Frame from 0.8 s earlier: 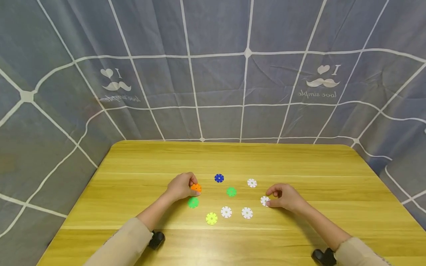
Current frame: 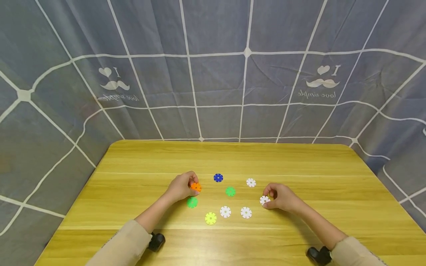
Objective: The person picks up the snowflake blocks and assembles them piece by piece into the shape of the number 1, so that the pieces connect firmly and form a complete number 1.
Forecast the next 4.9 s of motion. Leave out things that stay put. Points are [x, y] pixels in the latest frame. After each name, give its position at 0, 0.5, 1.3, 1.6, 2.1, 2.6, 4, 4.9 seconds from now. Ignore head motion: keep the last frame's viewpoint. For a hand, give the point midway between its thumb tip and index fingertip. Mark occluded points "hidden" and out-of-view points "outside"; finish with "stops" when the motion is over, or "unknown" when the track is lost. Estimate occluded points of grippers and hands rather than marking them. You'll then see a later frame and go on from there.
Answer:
orange snowflake block: [196, 187] [199, 187] [205, 191] [212, 193] [220, 194] [223, 195] [225, 197] [226, 202]
white snowflake block: [264, 200] [262, 198] [249, 193] [244, 188] [235, 186] [231, 186] [229, 188] [228, 191]
left hand: [195, 189] [198, 189] [203, 190] [210, 193] [218, 194] [220, 195] [222, 196] [226, 193]
right hand: [262, 202] [259, 200] [246, 193] [241, 187] [233, 186] [229, 186] [228, 186] [226, 190]

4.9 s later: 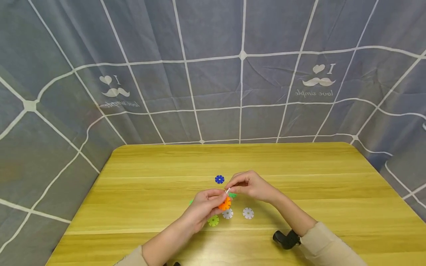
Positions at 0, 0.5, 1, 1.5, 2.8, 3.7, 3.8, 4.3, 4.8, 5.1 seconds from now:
white snowflake block: [228, 192] [228, 194] [225, 196] [221, 195] [222, 195] [224, 197] stops
white snowflake block: [251, 183] [251, 183] [251, 183] [251, 183] [252, 183] [245, 183] [242, 182] [230, 186] [227, 188] [227, 189]
right hand: [226, 192] [225, 190] [240, 182] [251, 180] [249, 184] [243, 182] [240, 182] [228, 184] [225, 186] [225, 187]

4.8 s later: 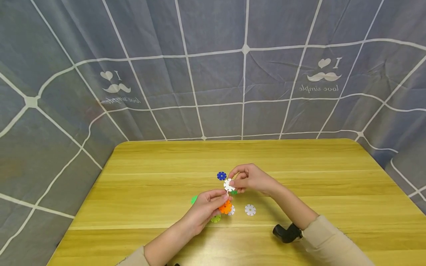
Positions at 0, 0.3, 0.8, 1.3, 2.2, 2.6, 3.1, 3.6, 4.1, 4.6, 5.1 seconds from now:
white snowflake block: [229, 185] [229, 185] [229, 187] [227, 186] [224, 187] stops
right hand: [227, 183] [227, 184] [228, 185] [226, 185] [223, 185] [223, 184] [222, 186] [225, 185] [240, 195] [247, 207] [247, 211]

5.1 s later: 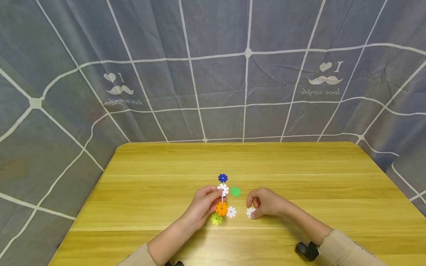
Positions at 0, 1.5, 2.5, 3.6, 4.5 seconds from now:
orange snowflake block: [221, 209] [222, 210] [225, 213] [221, 217] [224, 218]
white snowflake block: [222, 199] [224, 201] [227, 203] [223, 207] [226, 209]
white snowflake block: [223, 190] [224, 192] [228, 193] [226, 197] [230, 198]
white snowflake block: [251, 213] [237, 194] [231, 184] [225, 188] [230, 188]
left hand: [222, 191] [222, 193] [226, 194] [223, 200] [229, 195]
right hand: [248, 213] [236, 195] [228, 183] [222, 189] [226, 188]

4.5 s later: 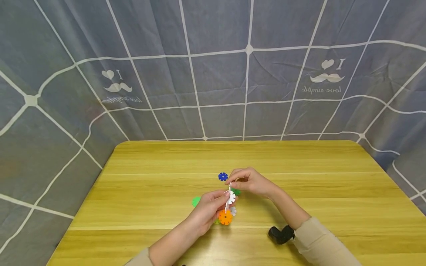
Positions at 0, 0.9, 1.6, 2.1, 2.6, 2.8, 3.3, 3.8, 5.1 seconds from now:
white snowflake block: [227, 208] [223, 210] [222, 207] [218, 210] [221, 206] [223, 209] [224, 209] [224, 210] [223, 213]
white snowflake block: [230, 197] [226, 201] [225, 197] [220, 200] [222, 196] [225, 198] [226, 199] [226, 201] [225, 204]
white snowflake block: [230, 187] [225, 188] [223, 186] [219, 189] [220, 186] [223, 187] [225, 188] [225, 190] [225, 193]
green snowflake block: [236, 192] [236, 192] [235, 189] [237, 189] [235, 179] [232, 177] [228, 178] [225, 180] [225, 184]
left hand: [229, 194] [228, 190] [225, 188] [225, 191] [221, 187] [223, 187] [227, 188] [226, 191] [226, 195]
right hand: [226, 186] [230, 179] [232, 191] [234, 191] [233, 179] [230, 176] [225, 176] [223, 178] [224, 182]

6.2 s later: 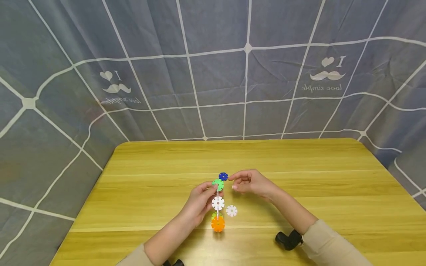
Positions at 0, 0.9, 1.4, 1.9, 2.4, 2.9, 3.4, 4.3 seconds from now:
orange snowflake block: [218, 225] [209, 227] [208, 229] [208, 230] [208, 231] [211, 233] [212, 235] [214, 236]
white snowflake block: [218, 214] [210, 215] [208, 219] [209, 220] [208, 221] [211, 222] [214, 224] [216, 225]
white snowflake block: [218, 203] [210, 205] [209, 208] [210, 209] [209, 211] [212, 211] [215, 213] [217, 215]
white snowflake block: [218, 193] [210, 196] [209, 198] [210, 199] [210, 200] [212, 201] [216, 203] [218, 204]
green snowflake block: [218, 185] [210, 187] [209, 189] [210, 191] [210, 192] [213, 193] [216, 194] [219, 195]
white snowflake block: [232, 211] [232, 211] [231, 212] [231, 214] [230, 209] [230, 198] [225, 188] [221, 185]
left hand: [216, 186] [210, 189] [209, 192] [209, 192] [209, 193] [212, 194] [215, 195] [218, 197]
right hand: [228, 185] [229, 209] [227, 214] [228, 214] [230, 211] [228, 196] [223, 185] [219, 183]

